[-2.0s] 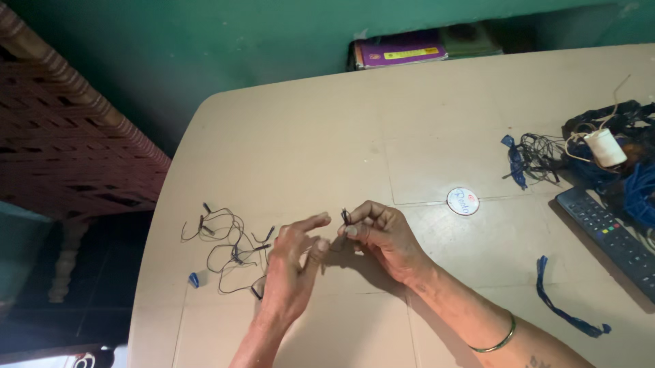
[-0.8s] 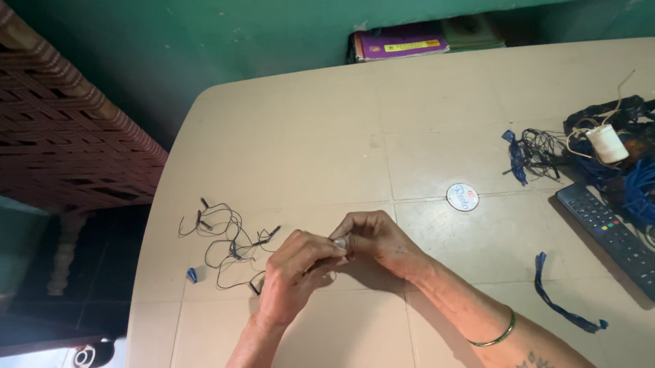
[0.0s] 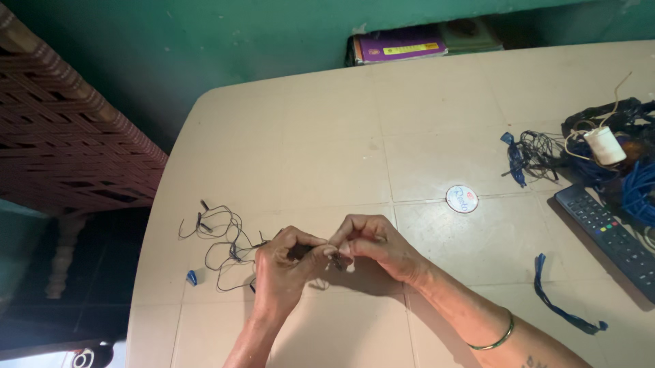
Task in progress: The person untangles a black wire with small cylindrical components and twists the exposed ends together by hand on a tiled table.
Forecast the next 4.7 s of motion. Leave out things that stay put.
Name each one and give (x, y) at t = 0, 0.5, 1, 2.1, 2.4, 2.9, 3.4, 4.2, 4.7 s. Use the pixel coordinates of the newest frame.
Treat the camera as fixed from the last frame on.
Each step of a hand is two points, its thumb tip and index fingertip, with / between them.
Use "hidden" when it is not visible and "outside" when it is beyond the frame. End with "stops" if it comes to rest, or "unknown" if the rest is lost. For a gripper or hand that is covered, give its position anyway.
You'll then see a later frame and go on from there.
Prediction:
left hand: (326, 250)/(320, 246) (327, 244)/(320, 247) (329, 243)/(319, 250) (322, 238)/(317, 242) (322, 236)/(318, 241) (321, 235)/(314, 243) (323, 236)/(322, 241) (323, 243)/(327, 237) (326, 248)/(328, 243)
right hand: (344, 248)/(337, 249) (329, 255)/(329, 251) (331, 262)/(330, 252) (330, 260)/(335, 233) (319, 270)/(331, 241) (325, 270)/(331, 249) (335, 245)/(332, 242) (342, 235)/(343, 237) (336, 253)/(339, 245)

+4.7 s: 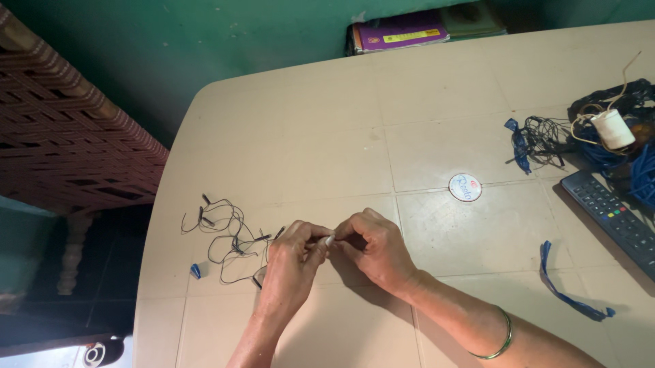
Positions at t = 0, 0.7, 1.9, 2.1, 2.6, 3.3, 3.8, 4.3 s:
small tangled black wire bundle with bulbs: (333, 237) (333, 226) (344, 225) (349, 215) (352, 206) (342, 230) (336, 229) (327, 230)
right hand: (338, 244)/(341, 237) (345, 229)/(339, 228) (341, 226)/(335, 232) (350, 215)/(344, 220) (353, 209)/(348, 213) (338, 224)/(338, 232) (332, 240)/(336, 238) (341, 239)/(328, 222)

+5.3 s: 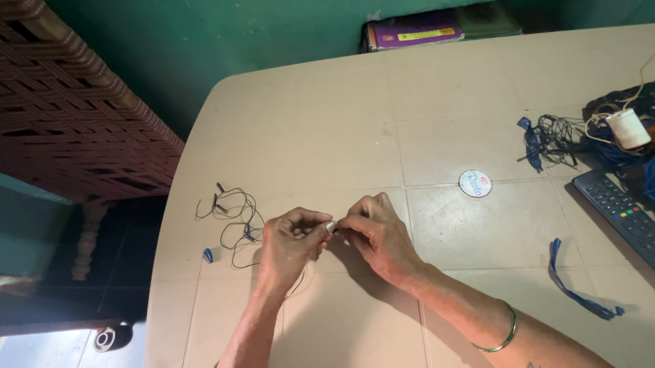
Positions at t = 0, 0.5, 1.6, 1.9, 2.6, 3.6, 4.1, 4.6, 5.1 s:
small tangled black wire bundle with bulbs: (337, 227) (338, 224) (343, 208) (342, 209) (338, 218) stops
right hand: (348, 235)/(339, 226) (340, 233)/(336, 230) (350, 212)/(345, 216) (349, 213)/(344, 217) (344, 223)/(338, 229) stops

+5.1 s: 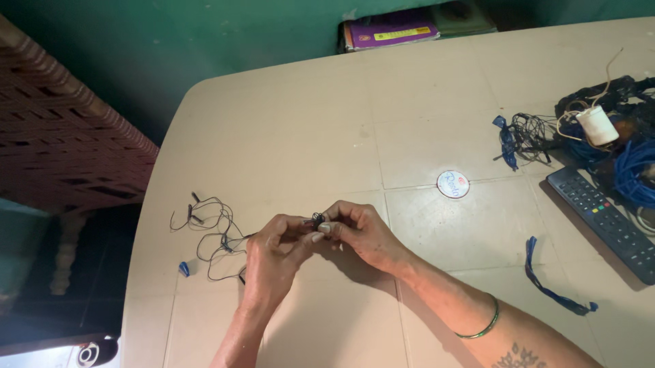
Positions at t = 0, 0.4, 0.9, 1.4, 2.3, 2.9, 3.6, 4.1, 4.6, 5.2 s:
small tangled black wire bundle with bulbs: (317, 220) (317, 221) (316, 220) (316, 221) (315, 226) (316, 231) (314, 228) (322, 232) (323, 223) (324, 223)
right hand: (323, 224)/(322, 230) (324, 226)/(323, 231) (321, 225)/(323, 232) (322, 226)/(324, 233) (322, 231)/(320, 238) (323, 236)/(319, 240) (321, 234)/(316, 236) (329, 239)/(322, 235) (326, 233)/(324, 231) (331, 228)/(330, 227)

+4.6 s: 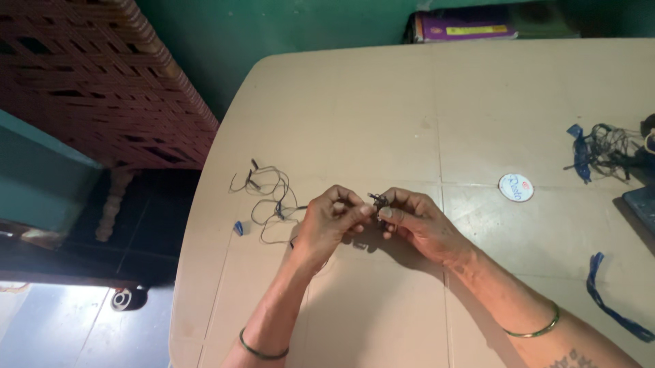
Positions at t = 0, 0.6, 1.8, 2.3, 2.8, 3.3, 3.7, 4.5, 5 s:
small tangled black wire bundle with bulbs: (380, 202) (381, 202) (377, 209) (378, 216) (400, 185) (393, 193) (386, 201) (384, 214) (379, 202)
left hand: (366, 205)/(359, 205) (372, 211)/(372, 203) (371, 216)/(367, 214) (373, 222)/(364, 221) (358, 209)/(365, 198) (374, 211)/(374, 208) (374, 215)/(372, 207) (376, 222)/(357, 210) (370, 208)/(358, 211)
right hand: (383, 212)/(380, 210) (388, 208)/(387, 208) (384, 214)/(388, 215) (385, 220)/(385, 222) (402, 189)/(394, 192) (398, 197)/(390, 202) (391, 205)/(387, 208) (387, 220)/(384, 223) (384, 207)/(380, 214)

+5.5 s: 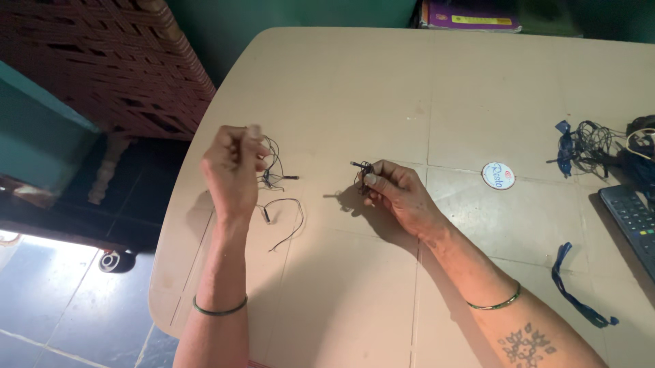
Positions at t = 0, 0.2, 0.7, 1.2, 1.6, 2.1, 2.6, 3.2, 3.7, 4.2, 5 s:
small tangled black wire bundle with bulbs: (365, 173) (367, 171) (424, 147) (433, 156) (433, 153) (408, 150) (370, 180) (369, 180) (371, 176) (367, 186) (365, 181)
loose black wire piece with cylindrical bulb: (286, 177) (286, 177) (293, 171) (311, 164) (304, 177) (301, 175) (297, 173) (297, 173) (297, 173) (297, 173) hidden
left hand: (255, 127)/(259, 137) (281, 152)/(274, 146) (290, 161)/(292, 153) (305, 154)/(303, 148) (306, 160)/(301, 144) (340, 166)/(337, 149) (359, 183)/(361, 167) (347, 169)/(345, 167) (357, 184)/(357, 173) (362, 191)/(367, 181) (355, 177)/(355, 175)
right hand: (369, 175)/(362, 181) (369, 175)/(362, 180) (432, 155)/(433, 148) (442, 160)/(439, 153) (444, 159)/(443, 151) (413, 157)/(408, 158) (377, 184)/(371, 184) (376, 185)/(373, 185) (380, 180)/(384, 180) (376, 190)/(375, 188) (388, 170)/(379, 159)

